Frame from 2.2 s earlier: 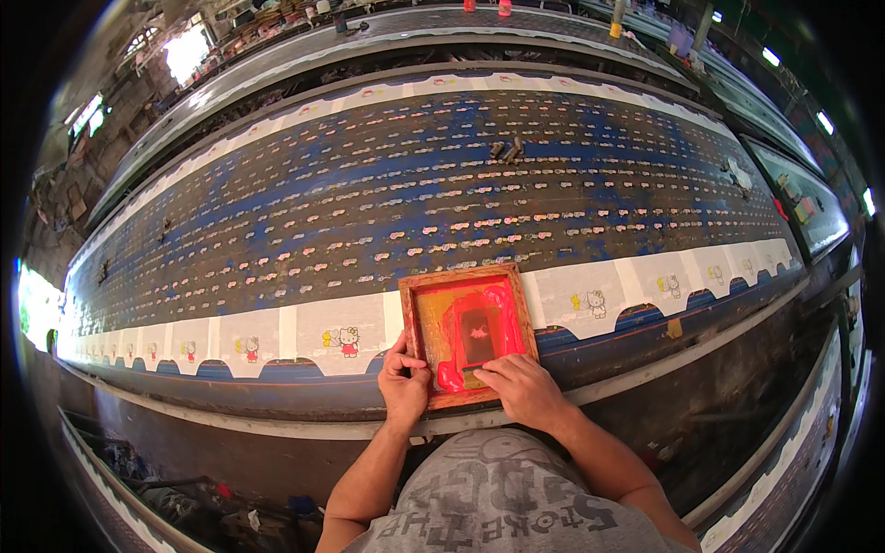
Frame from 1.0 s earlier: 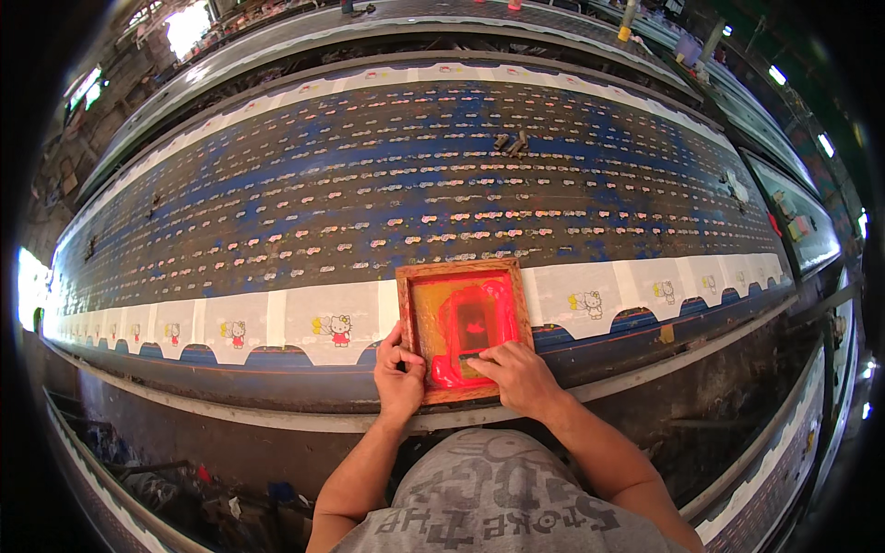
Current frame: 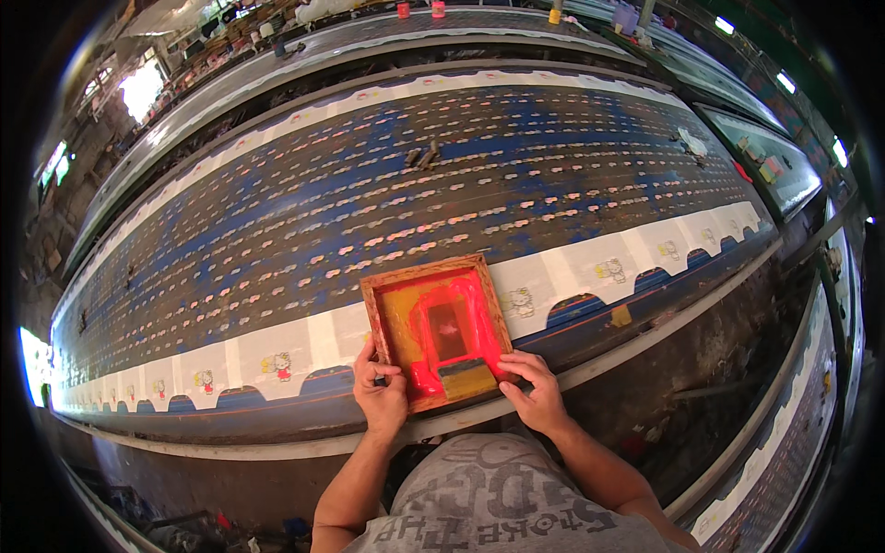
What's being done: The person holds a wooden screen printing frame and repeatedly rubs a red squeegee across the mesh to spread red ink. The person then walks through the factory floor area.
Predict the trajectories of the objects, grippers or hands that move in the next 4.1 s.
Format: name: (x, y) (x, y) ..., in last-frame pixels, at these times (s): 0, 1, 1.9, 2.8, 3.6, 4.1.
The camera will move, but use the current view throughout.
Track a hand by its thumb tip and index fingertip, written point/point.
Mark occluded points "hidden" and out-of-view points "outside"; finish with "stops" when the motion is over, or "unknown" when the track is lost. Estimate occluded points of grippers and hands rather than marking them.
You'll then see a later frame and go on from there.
wooden screen printing frame with red ink: (437, 332) (511, 314) stops
small yellowish squeegee: (466, 379) (535, 355) (558, 318) (523, 306) (533, 350) (541, 343)
left hand: (397, 373)/(396, 374) (465, 359)/(462, 356) (479, 356)/(476, 356) (469, 358)/(467, 356) stops
right hand: (502, 385)/(502, 365) (579, 360)/(575, 344) (561, 331)/(563, 316) (538, 305)/(521, 298) (553, 352)/(529, 344) (555, 347)/(550, 331)

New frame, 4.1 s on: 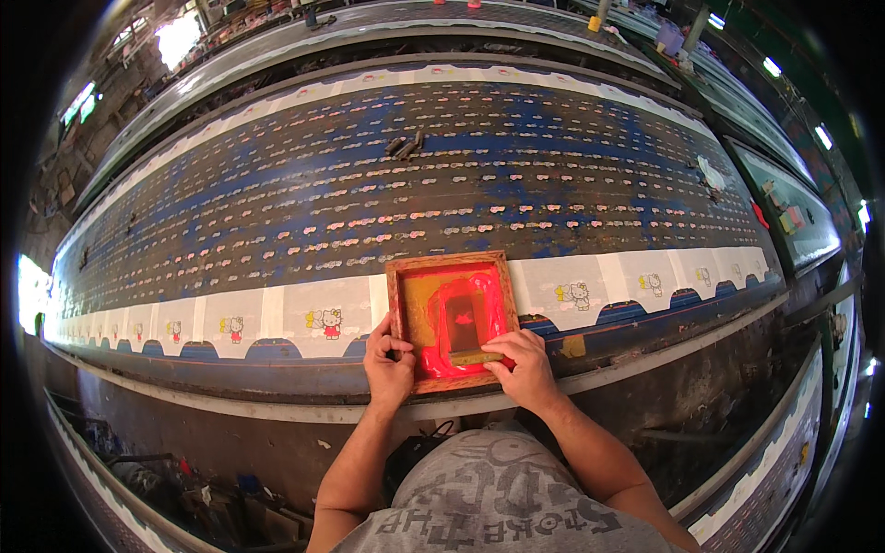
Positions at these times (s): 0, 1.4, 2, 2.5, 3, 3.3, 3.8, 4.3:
wooden screen printing frame with red ink: (452, 321) (568, 309) (562, 306) (555, 306) (555, 306) (553, 304) (558, 302) (574, 301)
small yellowish squeegee: (474, 357) (591, 339) (592, 337) (588, 327) (572, 285) (575, 316) (587, 338) (594, 339)
left hand: (408, 353)/(407, 351) (521, 342)/(522, 340) (526, 340)/(527, 339) (517, 341)/(518, 340) (516, 339)/(516, 338) (516, 335)/(514, 336) (520, 330)/(519, 334) (529, 331)/(531, 334)
right hand: (490, 364)/(485, 347) (604, 345)/(603, 330) (610, 342)/(603, 331) (602, 328)/(588, 320) (583, 287)/(566, 279) (588, 321)/(569, 313) (597, 343)/(581, 337) (606, 345)/(597, 335)

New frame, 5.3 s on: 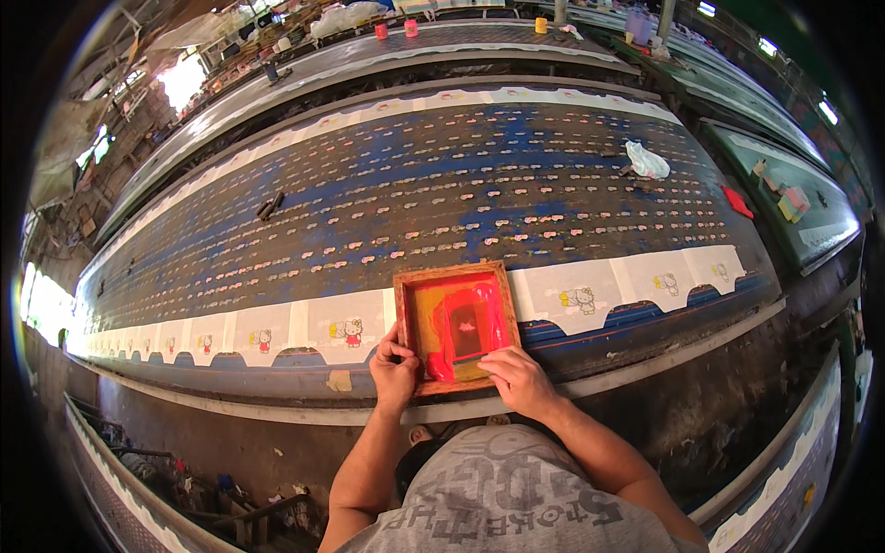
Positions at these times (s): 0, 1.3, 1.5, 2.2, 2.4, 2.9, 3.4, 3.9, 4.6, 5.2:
wooden screen printing frame with red ink: (458, 329) (464, 330) (462, 331) (457, 329) (461, 327) (546, 315) (573, 311) stops
small yellowish squeegee: (474, 366) (469, 302) (468, 332) (476, 371) (480, 371) (568, 357) (593, 351) (591, 352) (595, 344) (586, 311)
left hand: (414, 360)/(408, 357) (422, 362)/(419, 360) (423, 361)/(420, 361) (420, 363)/(420, 343) (418, 360)/(419, 348) (502, 349)/(507, 341) (529, 345)/(530, 340) stops
right hand: (495, 375)/(483, 366) (486, 307)/(465, 296) (488, 341)/(461, 329) (494, 380)/(494, 356) (513, 376)/(516, 357) (598, 363)/(599, 345) (626, 359)/(626, 343) (627, 357)/(627, 343) (608, 354)/(599, 340) (604, 311)/(585, 303)

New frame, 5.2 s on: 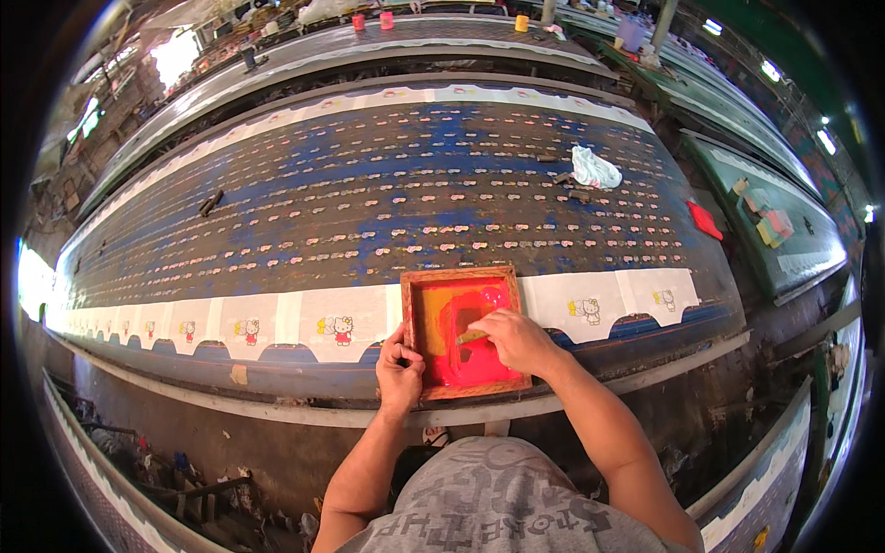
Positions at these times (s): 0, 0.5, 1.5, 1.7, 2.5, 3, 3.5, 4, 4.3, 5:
wooden screen printing frame with red ink: (465, 332) (459, 336) (464, 333) (465, 333) (578, 321) (582, 320) (581, 321) (576, 322) (577, 322) (567, 325)
small yellowish squeegee: (474, 335) (470, 330) (480, 380) (483, 380) (594, 362) (594, 361) (606, 357) (599, 353) (592, 321) (583, 337)
left hand: (420, 363)/(416, 361) (412, 365)/(410, 365) (416, 363)/(414, 364) (416, 362)/(415, 362) (532, 353)/(533, 352) (531, 354)/(528, 351) (531, 351)/(528, 349) (539, 350)/(538, 346) (534, 339)/(534, 330) (527, 343)/(528, 345)
right hand: (496, 337)/(474, 326) (485, 338)/(463, 326) (516, 391)/(516, 369) (520, 397)/(520, 374) (627, 376)/(627, 357) (634, 377)/(634, 360) (617, 379)/(615, 364) (613, 356)/(600, 346) (607, 324)/(593, 314) (595, 342)/(577, 333)

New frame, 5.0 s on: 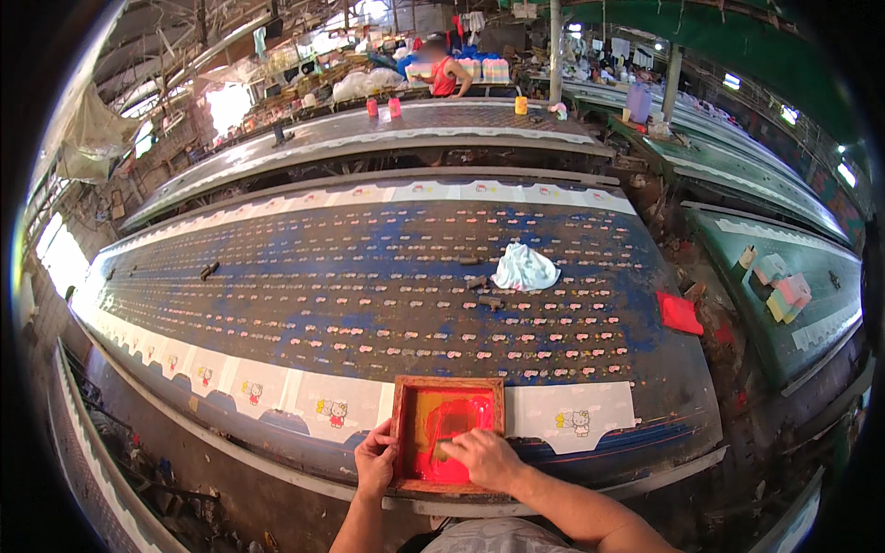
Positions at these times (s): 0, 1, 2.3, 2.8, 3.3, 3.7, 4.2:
wooden screen printing frame with red ink: (448, 434) (451, 434) (568, 432) stops
small yellowish squeegee: (451, 449) (458, 477) (578, 471) (580, 470) (581, 465) (580, 415) (578, 454)
left hand: (398, 443)/(396, 445) (406, 452)/(406, 429) (521, 455)/(520, 451) stops
right hand: (465, 457)/(443, 444) (493, 489)/(497, 471) (621, 469)/(622, 451) (590, 487)/(587, 472) (594, 470)/(580, 459) (594, 419)/(581, 408) (593, 463)/(574, 451)

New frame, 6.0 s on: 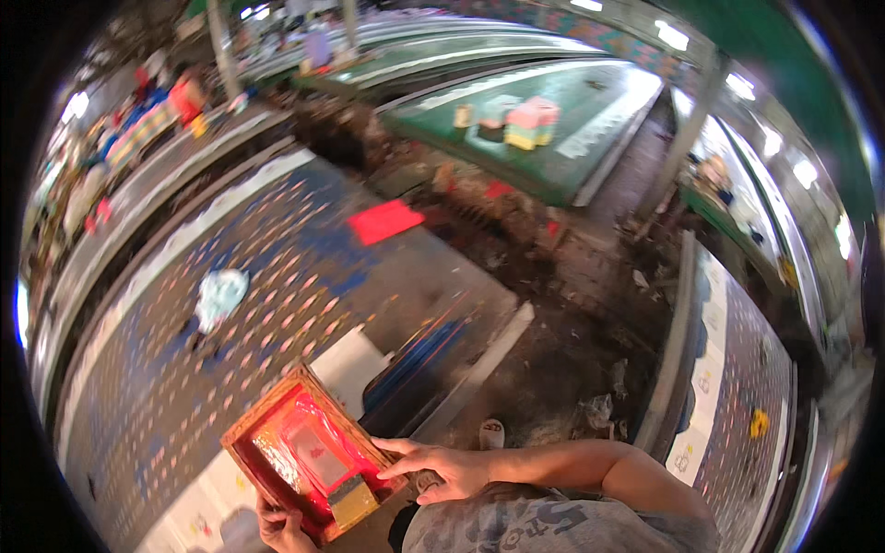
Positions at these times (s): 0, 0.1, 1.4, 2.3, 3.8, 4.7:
wooden screen printing frame with red ink: (312, 455) (330, 434) (653, 226) (710, 238) (718, 291) (713, 298)
small yellowish squeegee: (351, 502) (363, 487) (646, 249) (700, 246) (703, 282) (713, 275)
left hand: (296, 514)/(284, 517) (302, 487)/(296, 494) (607, 227)/(607, 219) (683, 222)/(692, 216) (708, 277)/(711, 275) (706, 278)/(709, 276)
right hand: (421, 503)/(377, 476) (439, 489)/(400, 459) (673, 270)/(675, 252) (710, 265)/(716, 258) (704, 291)/(710, 298) (706, 274)/(714, 272)

